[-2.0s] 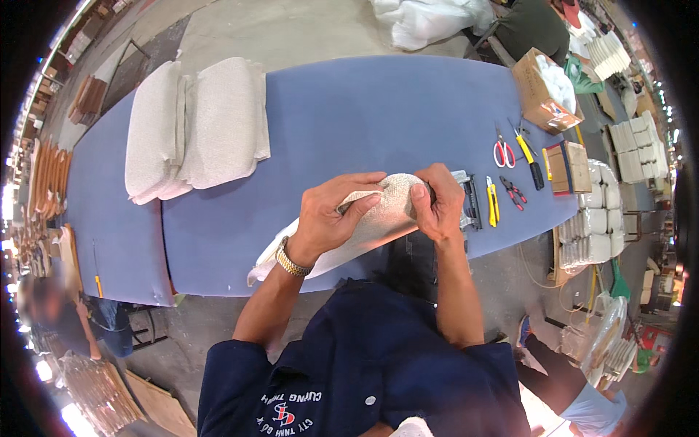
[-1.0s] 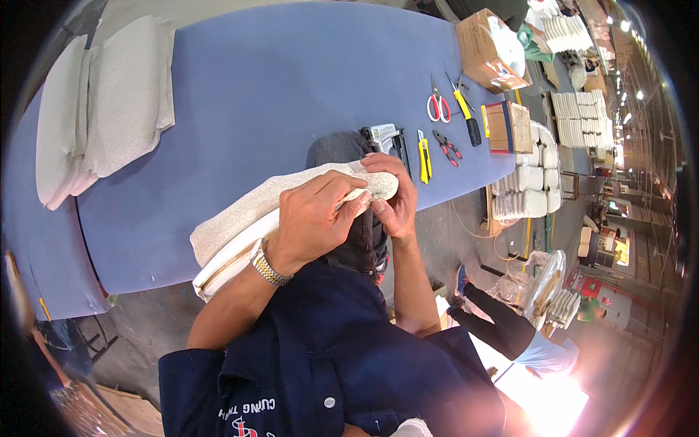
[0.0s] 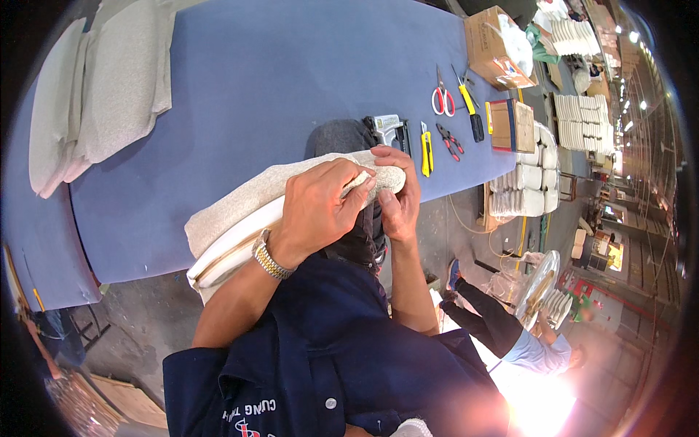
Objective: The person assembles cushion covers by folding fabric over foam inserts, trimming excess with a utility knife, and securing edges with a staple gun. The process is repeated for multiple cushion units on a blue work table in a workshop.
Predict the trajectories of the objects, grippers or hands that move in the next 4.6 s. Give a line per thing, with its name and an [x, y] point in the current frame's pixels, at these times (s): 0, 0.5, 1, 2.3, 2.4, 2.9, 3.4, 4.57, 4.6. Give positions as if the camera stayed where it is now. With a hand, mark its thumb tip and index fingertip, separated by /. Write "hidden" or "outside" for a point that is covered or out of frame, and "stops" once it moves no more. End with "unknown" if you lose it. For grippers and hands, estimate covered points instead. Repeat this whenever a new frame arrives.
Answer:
beige fabric-covered cushion panel: [284, 211] [272, 202] [279, 205] [245, 195] [245, 195] [286, 118] [304, 136] [310, 111] [311, 109]
left hand: [366, 184]/[366, 174] [360, 157]/[337, 164] [188, 209]/[186, 199] outside/[268, 50] outside/[266, 47] [289, 198]/[257, 141] [320, 191]/[284, 143] [318, 32]/[318, 60] [318, 32]/[317, 60]
right hand: [377, 192]/[378, 159] [368, 168]/[372, 147] [415, 152]/[371, 139] [278, 134]/[260, 86] [277, 129]/[248, 86] [295, 53]/[291, 42] [313, 23]/[313, 30] [332, 36]/[326, 44] [333, 37]/[325, 44]

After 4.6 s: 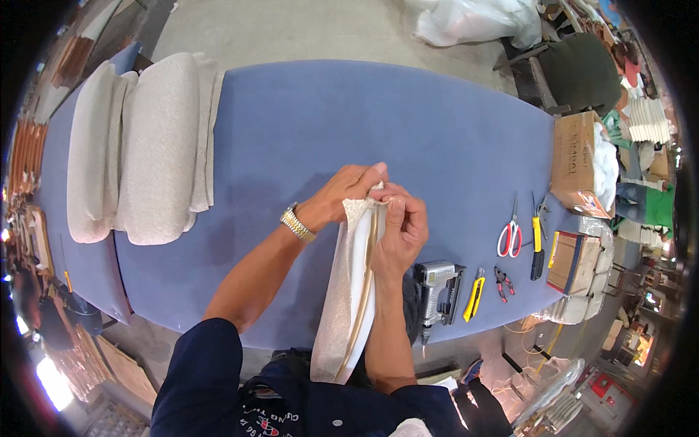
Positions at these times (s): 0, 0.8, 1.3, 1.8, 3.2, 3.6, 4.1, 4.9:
beige fabric-covered cushion panel: [351, 286] [359, 297] [362, 297] [366, 290] [361, 284] [355, 274] [361, 279] [361, 285]
silver pneumatic staple gun: [438, 290] [438, 290] [438, 290] [445, 275] [449, 251] [443, 247] [448, 243] [430, 244]
left hand: [381, 164]/[376, 196] [376, 189]/[393, 179] [397, 211]/[406, 183] [405, 232]/[415, 181] [404, 250]/[412, 173] [403, 195]/[414, 191] [429, 182]/[405, 211] [419, 161]/[405, 199]
right hand: [395, 197]/[384, 200] [409, 235]/[394, 237] [426, 270]/[430, 265] [437, 290]/[460, 273] [446, 278]/[428, 208] [446, 269]/[420, 204] [444, 263]/[422, 202] [427, 264]/[422, 202]

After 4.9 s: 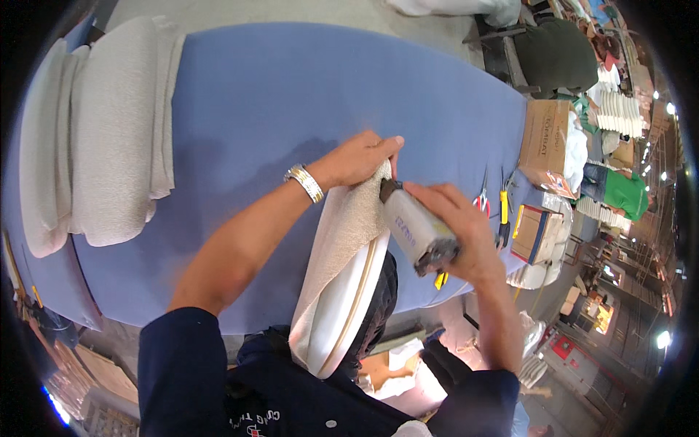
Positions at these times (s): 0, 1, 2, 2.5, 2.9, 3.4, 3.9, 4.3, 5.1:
beige fabric-covered cushion panel: [344, 268] [352, 276] [345, 279] [344, 278] [344, 279] [341, 281] [340, 284] stops
silver pneumatic staple gun: [418, 227] [413, 242] stops
yellow utility knife: [441, 280] [438, 256] [402, 234] [398, 223] [397, 223] [392, 229] [383, 231] [380, 238] [388, 227]
left hand: [401, 140]/[384, 177] [365, 201]/[369, 180] [346, 192]/[346, 181] [344, 190]/[344, 179] [343, 190]/[342, 180] [343, 186]/[342, 178] [351, 183]/[341, 183] [348, 175]/[339, 169] [350, 171]/[338, 168]
right hand: [416, 246]/[412, 186] [429, 266]/[441, 261] [379, 241]/[396, 204] [376, 235]/[390, 208] [377, 236]/[388, 214] [372, 223]/[381, 211] [365, 227]/[375, 207] [357, 235]/[372, 227] [358, 232]/[370, 214]

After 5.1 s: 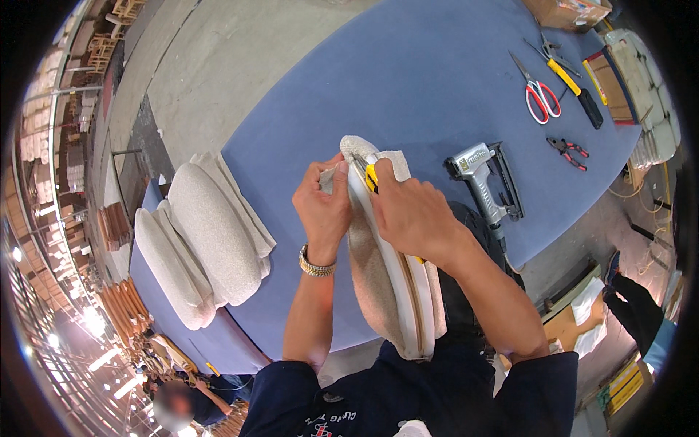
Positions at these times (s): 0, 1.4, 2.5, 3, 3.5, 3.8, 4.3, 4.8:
beige fabric-covered cushion panel: [393, 257] [389, 254] [388, 256] [394, 251] [368, 272] [371, 259] [380, 305] [388, 305]
yellow utility knife: [379, 188] [416, 186] [333, 230] [503, 165] [543, 167] stops
left hand: [343, 162]/[340, 166] [355, 170]/[342, 154] [325, 212]/[338, 193] [378, 126]/[374, 124] [276, 171]/[298, 177] [341, 214]/[301, 194] [373, 282]/[355, 254] [387, 270]/[370, 254]
right hand: [382, 204]/[389, 183] [409, 193]/[414, 163] [377, 181]/[378, 160] [491, 184]/[504, 159] [397, 295]/[405, 243] [376, 271]/[380, 234] [403, 292]/[400, 271] [379, 235]/[370, 218]

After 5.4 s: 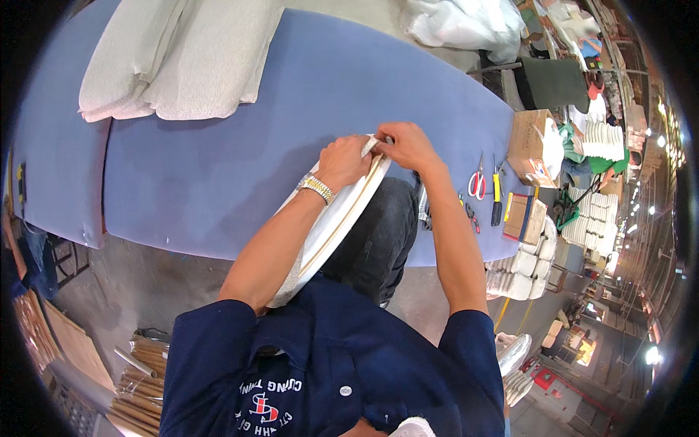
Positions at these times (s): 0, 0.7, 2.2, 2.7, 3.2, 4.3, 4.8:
beige fabric-covered cushion panel: [330, 224] [318, 229] [315, 224] [316, 223] [314, 222] [308, 222] [314, 234]
left hand: [372, 154]/[370, 145] [385, 168]/[381, 158] [374, 187]/[373, 175] [373, 185]/[372, 174] [374, 186]/[376, 174] [380, 183]/[375, 171] [385, 186]/[382, 175]
right hand: [377, 147]/[381, 142] [393, 163]/[392, 154] [392, 186]/[388, 176] [386, 189]/[389, 173] [387, 186]/[388, 176] [394, 180]/[388, 169] [390, 185]/[393, 172]

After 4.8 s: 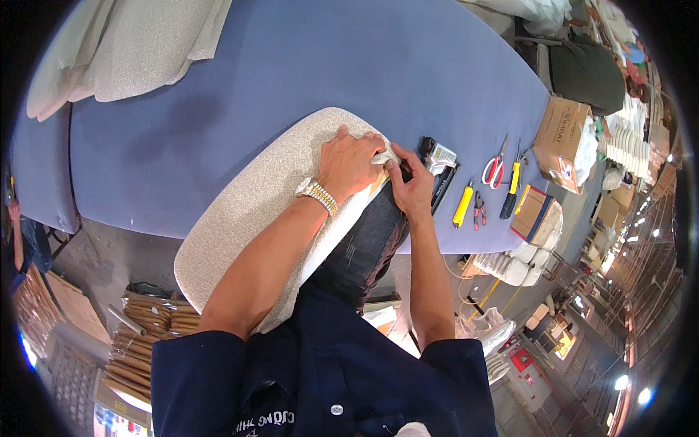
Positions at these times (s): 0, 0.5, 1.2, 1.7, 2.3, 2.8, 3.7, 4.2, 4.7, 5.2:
beige fabric-covered cushion panel: [286, 216] [283, 210] [305, 196] [293, 214] stops
yellow-handled screwdriver: [516, 175] [516, 175] [511, 182] [543, 194] [433, 115] [416, 107] [413, 112] [412, 114] [420, 119] [413, 118]
left hand: [379, 166]/[378, 150] [371, 159]/[368, 140] [350, 164]/[349, 153] [373, 160]/[365, 146] [377, 162]/[377, 142] [382, 165]/[378, 145] stops
right hand: [387, 164]/[394, 146] [381, 160]/[388, 145] [506, 194]/[509, 195] [568, 196]/[564, 188] [458, 83]/[429, 79] [428, 80]/[407, 82] [426, 90]/[400, 92] [426, 93]/[400, 93] [440, 100]/[407, 96] [427, 95]/[400, 97]

